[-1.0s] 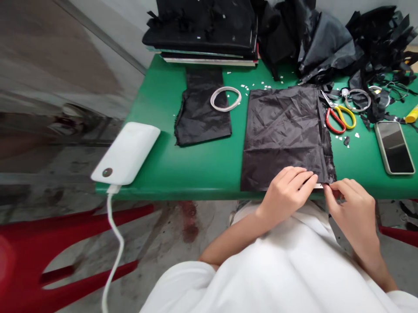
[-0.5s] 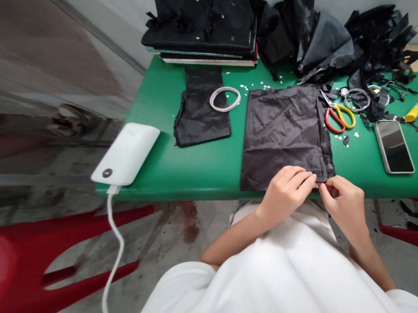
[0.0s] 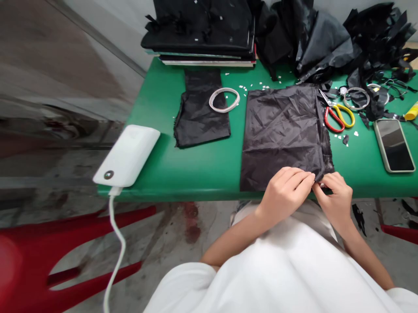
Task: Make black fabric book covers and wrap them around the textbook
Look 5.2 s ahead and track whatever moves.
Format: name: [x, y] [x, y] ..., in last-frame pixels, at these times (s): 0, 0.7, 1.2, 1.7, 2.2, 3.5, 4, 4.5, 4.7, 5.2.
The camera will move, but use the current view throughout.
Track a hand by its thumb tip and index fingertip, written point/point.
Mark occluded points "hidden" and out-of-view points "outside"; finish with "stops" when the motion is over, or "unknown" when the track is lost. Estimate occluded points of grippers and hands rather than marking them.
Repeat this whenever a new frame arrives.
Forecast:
left hand: [312, 183]/[315, 179] [312, 183]/[317, 175] [314, 184]/[323, 181] [317, 184]/[322, 184] [318, 187]/[322, 183] [315, 183]/[319, 180] stops
right hand: [315, 180]/[317, 191] [312, 182]/[317, 189] [326, 179]/[326, 179] [327, 180]/[327, 182] [324, 187]/[325, 179] [322, 183]/[327, 194] [318, 183]/[322, 195] [317, 184]/[323, 196] [319, 185]/[324, 195] [325, 184]/[326, 180]

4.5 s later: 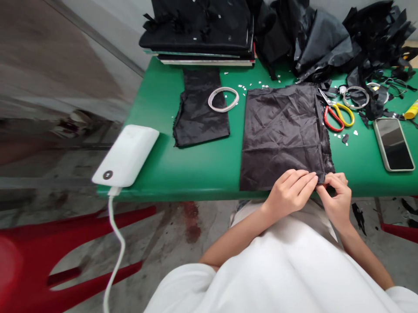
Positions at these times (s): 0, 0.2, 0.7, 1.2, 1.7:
left hand: [314, 186]/[317, 180] [314, 186]/[318, 181] [312, 182]/[318, 180] [312, 180]/[317, 176] [274, 144]/[274, 134]
right hand: [317, 183]/[322, 195] [318, 184]/[323, 194] [325, 183]/[326, 179] [320, 175]/[317, 178] [318, 175]/[317, 178]

